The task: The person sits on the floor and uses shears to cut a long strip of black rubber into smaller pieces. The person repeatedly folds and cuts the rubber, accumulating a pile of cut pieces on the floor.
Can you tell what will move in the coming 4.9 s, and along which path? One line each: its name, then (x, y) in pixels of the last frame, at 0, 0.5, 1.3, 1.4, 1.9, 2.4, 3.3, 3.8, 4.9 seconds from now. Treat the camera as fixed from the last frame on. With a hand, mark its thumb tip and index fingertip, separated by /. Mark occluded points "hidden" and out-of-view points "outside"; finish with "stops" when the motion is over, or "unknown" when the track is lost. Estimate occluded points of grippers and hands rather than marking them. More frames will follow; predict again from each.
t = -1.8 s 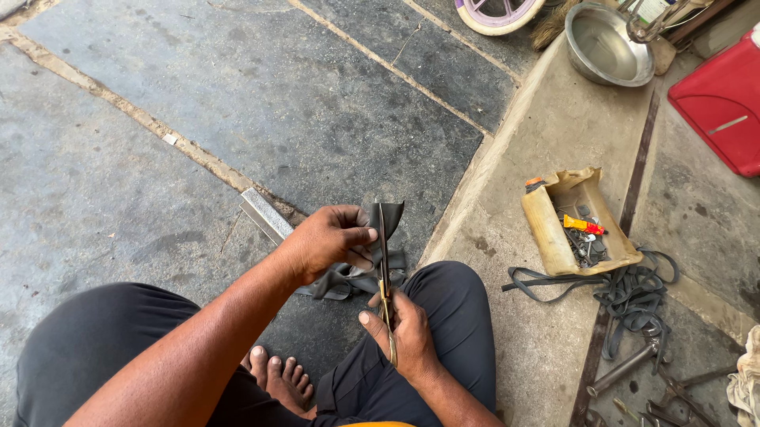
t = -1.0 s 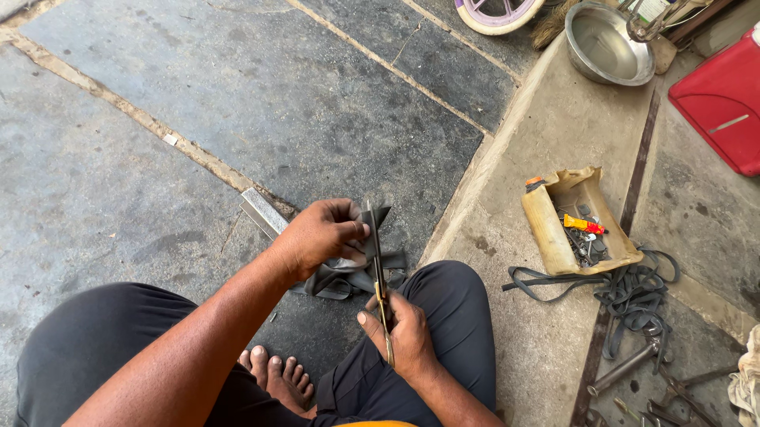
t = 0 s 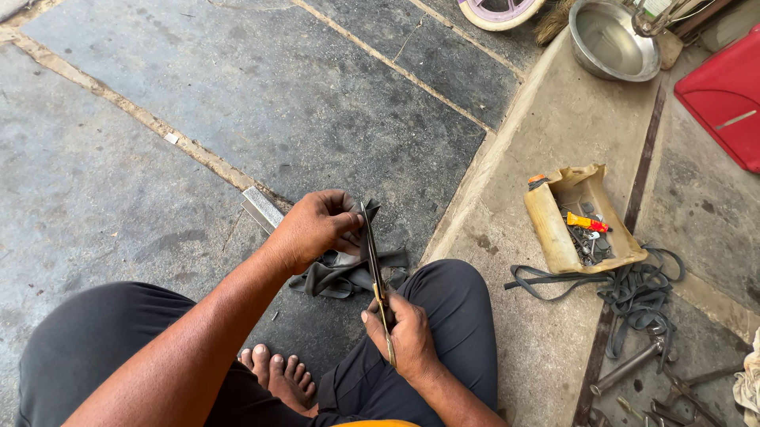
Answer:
metal shears with brass handles: (378, 288) (381, 288) (450, 266) (487, 269) (497, 334) (513, 346) stops
narrow black rubber strip: (351, 247) (354, 249) (358, 239) (360, 238) (355, 233) (355, 253) (505, 251) (471, 218) (437, 230)
wide black rubber strip: (350, 270) (357, 285) stops
left hand: (359, 217)/(358, 223) (366, 227)/(365, 230) (357, 209)/(355, 214) (356, 209)/(354, 215) (353, 204)/(351, 209) (374, 216)/(367, 220) (366, 249)/(359, 252) (318, 159)/(328, 157) (380, 241)/(364, 250)
right hand: (362, 313)/(373, 311) (364, 311)/(375, 311) (428, 287)/(441, 288) (469, 286)/(488, 290) (508, 355)/(509, 344) (360, 250)/(355, 255) (728, 276)/(706, 265) (730, 271)/(699, 273) (539, 221)/(534, 209)

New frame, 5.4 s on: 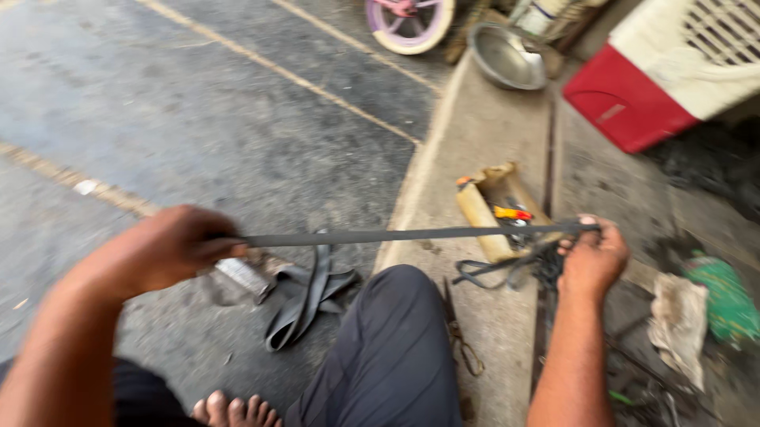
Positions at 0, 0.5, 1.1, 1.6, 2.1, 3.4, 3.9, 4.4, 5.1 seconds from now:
narrow black rubber strip: (410, 234) (400, 226) (347, 250) (331, 251) (347, 247) (350, 242) (398, 219) (404, 209) (344, 246)
left hand: (259, 247)/(249, 245) (236, 243)/(234, 239) (283, 238)/(298, 235) (308, 251)/(321, 248) (317, 248)/(309, 239) (320, 246)/(312, 242) (309, 251)/(307, 259) (255, 230)/(263, 235) (324, 280)/(326, 218)
right hand: (589, 217)/(583, 218) (567, 212)/(562, 213) (422, 222)/(419, 216) (341, 250)/(334, 212) (369, 236)/(375, 254) (369, 247)/(376, 236) (478, 202)/(484, 197) (526, 197)/(529, 201) (354, 242)/(352, 245)

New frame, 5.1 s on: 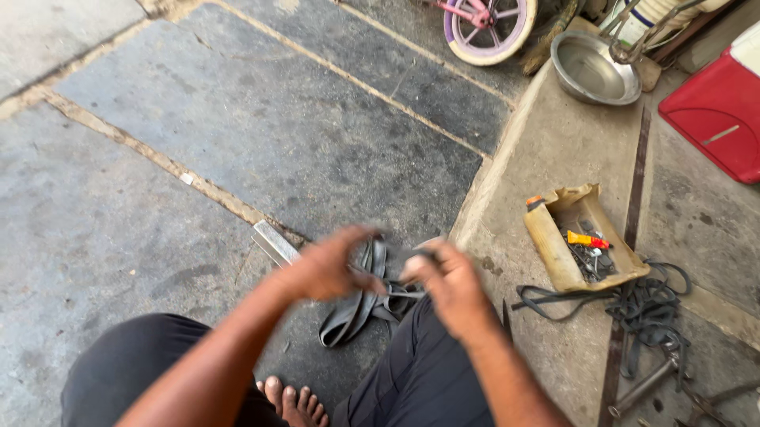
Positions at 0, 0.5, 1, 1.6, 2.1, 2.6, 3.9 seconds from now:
narrow black rubber strip: (404, 259) (494, 251) (400, 250) (662, 261) (663, 283) stops
wide black rubber strip: (362, 302) (362, 302) (362, 302) (362, 302) (359, 290) (344, 293) (377, 221)
left hand: (382, 290)/(390, 229) (349, 240)/(344, 241) (394, 249)/(406, 232) (371, 241)/(371, 234) (346, 234)/(346, 227) (343, 224)/(347, 219) (370, 233)/(376, 239)
right hand: (415, 256)/(413, 258) (656, 218)/(657, 226) (431, 264)/(430, 254) (660, 260)/(721, 253) (335, 301)/(333, 296) (344, 264)/(348, 260) (405, 221)/(411, 166)

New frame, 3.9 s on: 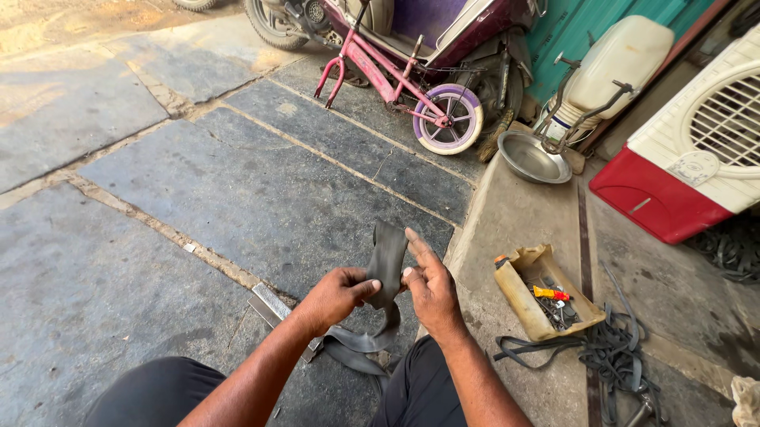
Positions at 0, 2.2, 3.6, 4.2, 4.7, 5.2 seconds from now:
wide black rubber strip: (386, 270) hidden (354, 296) (368, 300) (348, 304) (364, 300)
left hand: (379, 283)/(382, 289) (444, 224)/(433, 225) (343, 281)/(350, 287) (382, 318)/(372, 323) (341, 288)/(350, 290) (361, 305)/(366, 307)
right hand: (407, 271)/(410, 229) (483, 320)/(481, 325) (357, 302)/(353, 307) (379, 288)/(375, 283) (367, 291)/(355, 312) (376, 287)/(376, 281)

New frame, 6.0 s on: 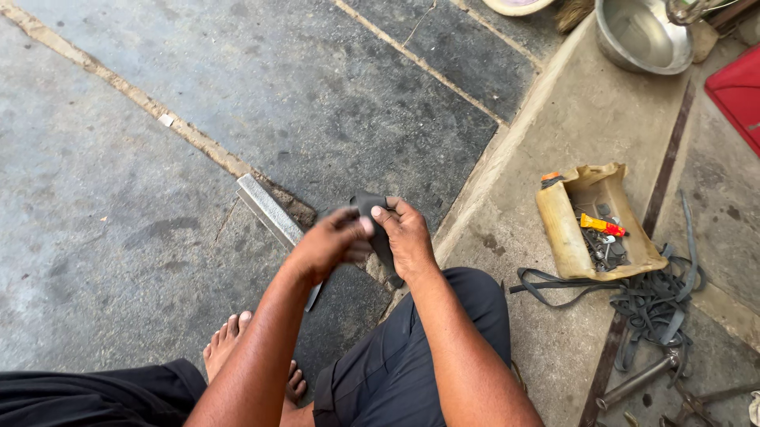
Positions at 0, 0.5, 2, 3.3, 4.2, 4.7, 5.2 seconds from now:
metal shears with brass handles: hidden hidden (514, 322) (512, 340) (503, 335) (514, 333) (418, 293)
wide black rubber strip: (373, 225) (381, 221) (424, 210) (403, 221) (419, 173) (415, 189) (386, 167)
left hand: (364, 224)/(360, 212) (369, 242)/(369, 233) (431, 236)/(433, 203) (402, 216)/(404, 198) (435, 130)/(432, 101) (416, 192)/(425, 168) (388, 172)/(391, 151)
right hand: (376, 207)/(372, 202) (387, 206)/(396, 181) (524, 329)/(531, 317) (535, 400)/(532, 362) (525, 350)/(510, 371) (511, 355)/(520, 343) (398, 338)/(405, 309)

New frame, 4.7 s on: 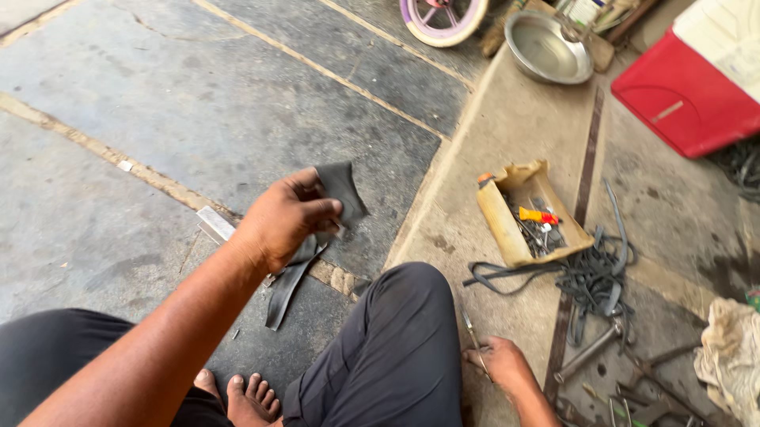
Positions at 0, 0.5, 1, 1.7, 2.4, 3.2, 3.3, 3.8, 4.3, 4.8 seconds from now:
metal shears with brass handles: (471, 332) (361, 300) (332, 271) (333, 274) stops
wide black rubber strip: (336, 202) (307, 185) (309, 203) (313, 210) (312, 209) (312, 212) stops
left hand: (336, 203)/(343, 183) (308, 189)/(311, 171) (306, 211)/(312, 195) (308, 216)/(307, 185) (309, 213)/(306, 185) (308, 219)/(313, 193) (312, 223)/(317, 195) (310, 224)/(306, 191) (313, 225)/(314, 190) (304, 211)/(307, 187)
right hand: (470, 353)/(478, 340) (342, 344)/(350, 318) (306, 300)/(321, 283) (307, 299)/(324, 290) (313, 301)/(326, 297) stops

